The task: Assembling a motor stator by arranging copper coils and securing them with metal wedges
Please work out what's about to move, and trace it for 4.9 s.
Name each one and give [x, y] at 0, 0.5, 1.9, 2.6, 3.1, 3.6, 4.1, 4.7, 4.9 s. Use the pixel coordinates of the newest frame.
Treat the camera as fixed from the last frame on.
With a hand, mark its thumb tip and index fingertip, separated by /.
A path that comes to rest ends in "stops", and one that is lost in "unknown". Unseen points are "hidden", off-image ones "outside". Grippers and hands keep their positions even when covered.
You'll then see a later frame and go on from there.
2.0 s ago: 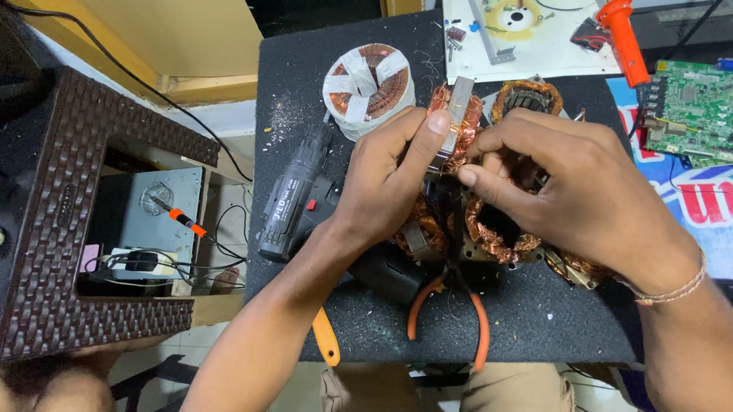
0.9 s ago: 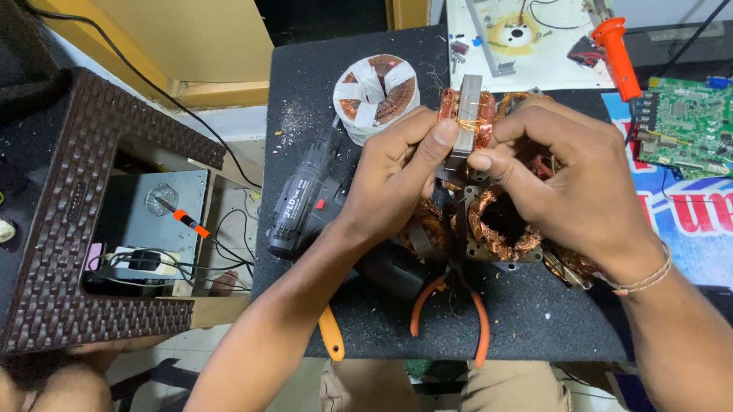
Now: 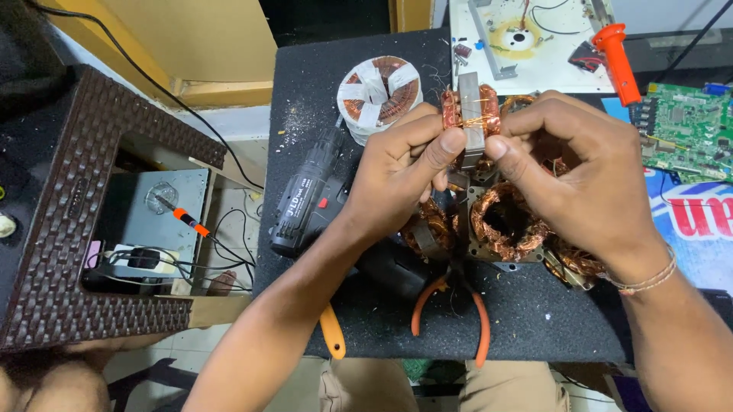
steel motor stator with copper coils: [471, 121] [467, 118] [470, 129] [475, 133] stops
left hand: [459, 137]/[462, 167] [461, 135]/[459, 164] [464, 140]/[461, 171] [468, 142]/[450, 177] [471, 146]/[450, 177] [470, 145]/[444, 176] [468, 144]/[445, 177] [468, 144]/[443, 176] [468, 142]/[465, 167]
right hand: [489, 141]/[500, 146] [509, 126]/[506, 142] [494, 135]/[504, 151] [491, 143]/[507, 159] [494, 154]/[511, 164] [493, 151]/[511, 165] [493, 150]/[509, 163] stops

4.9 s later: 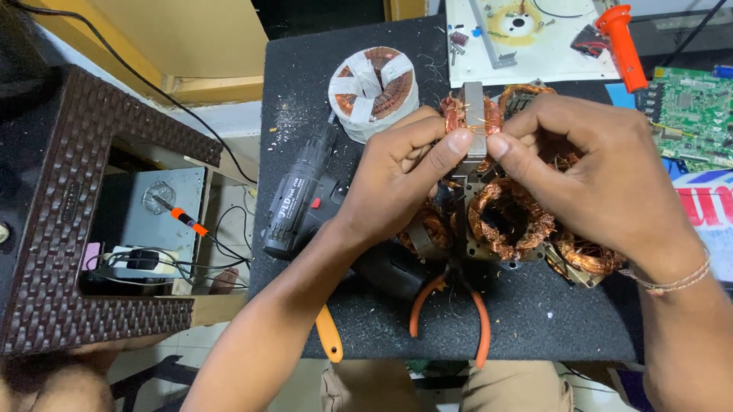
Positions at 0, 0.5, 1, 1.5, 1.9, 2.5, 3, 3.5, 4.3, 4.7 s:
left hand: [463, 138]/[462, 164] [462, 138]/[447, 172] [466, 139]/[456, 168] [467, 142]/[443, 172] [466, 144]/[439, 174] [465, 144]/[449, 172] [464, 144]/[479, 150] [465, 143]/[486, 142] [468, 146]/[481, 145] [471, 147]/[477, 148]
right hand: [492, 143]/[506, 156] [490, 144]/[504, 157] [492, 147]/[505, 156] [494, 152]/[510, 168] [494, 151]/[509, 169] [495, 151]/[507, 166] [493, 159]/[503, 167] stops

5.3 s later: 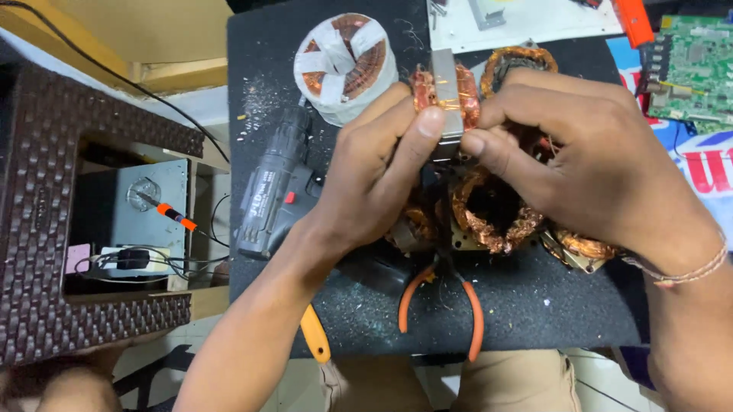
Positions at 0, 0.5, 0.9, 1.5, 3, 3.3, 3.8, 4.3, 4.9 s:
left hand: [433, 118]/[429, 156] [437, 122]/[438, 156] [432, 120]/[425, 160] [432, 119]/[428, 162] [428, 114]/[417, 168] [427, 113]/[415, 175] [434, 118]/[436, 155] [461, 140]/[410, 158] [460, 143]/[411, 159]
right hand: [467, 135]/[491, 141] [458, 155]/[484, 158] [465, 152]/[480, 158] [464, 155]/[473, 153] [472, 146]/[470, 147] [473, 137]/[481, 137] [461, 148]/[481, 141] [461, 149]/[488, 133] [489, 148]/[488, 137]

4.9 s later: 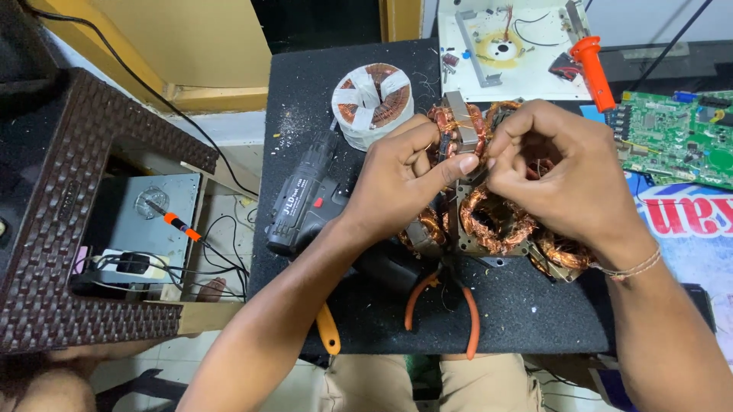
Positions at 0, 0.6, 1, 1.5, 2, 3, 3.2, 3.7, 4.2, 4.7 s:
left hand: [470, 158]/[428, 171] [469, 155]/[428, 169] [469, 158]/[421, 172] [469, 158]/[448, 166] [469, 158]/[440, 169] [467, 158]/[444, 167] [468, 158]/[441, 167] [466, 157]/[435, 168] stops
right hand: [494, 166]/[494, 156] [501, 149]/[495, 149] [489, 149]/[486, 151] [483, 147]/[483, 142] [483, 149]/[484, 152] [487, 151]/[485, 157] [487, 152]/[483, 158] [484, 154]/[481, 159] [485, 154]/[488, 167] [485, 157]/[489, 172]

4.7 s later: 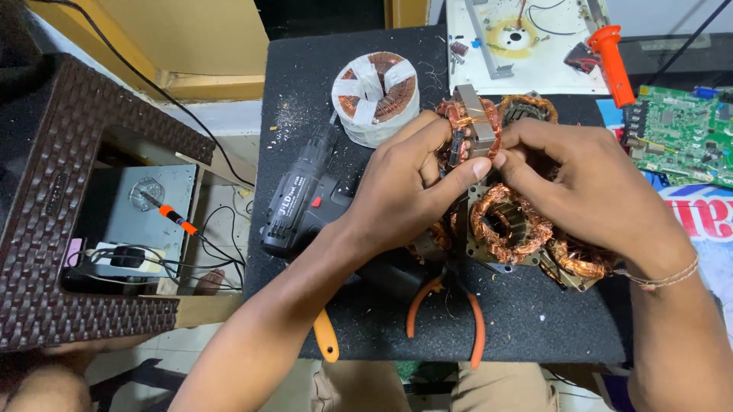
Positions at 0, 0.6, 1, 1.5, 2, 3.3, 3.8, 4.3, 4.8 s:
left hand: [481, 163]/[441, 171] [479, 163]/[452, 164] [476, 157]/[440, 167] [476, 157]/[445, 167] [476, 157]/[451, 166] [470, 142]/[425, 168] [470, 144]/[426, 168] [471, 144]/[424, 168] [471, 145]/[432, 167]

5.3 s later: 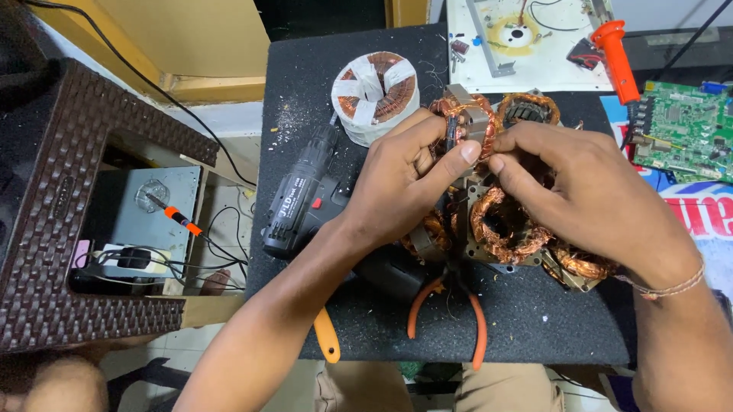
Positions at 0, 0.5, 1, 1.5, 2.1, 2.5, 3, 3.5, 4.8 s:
left hand: [472, 145]/[431, 168] [471, 145]/[441, 166] [471, 145]/[438, 166] [472, 146]/[444, 167] [472, 147]/[441, 168] [472, 147]/[439, 168] [471, 148]/[437, 167] [472, 148]/[439, 167] [472, 152]/[446, 164]

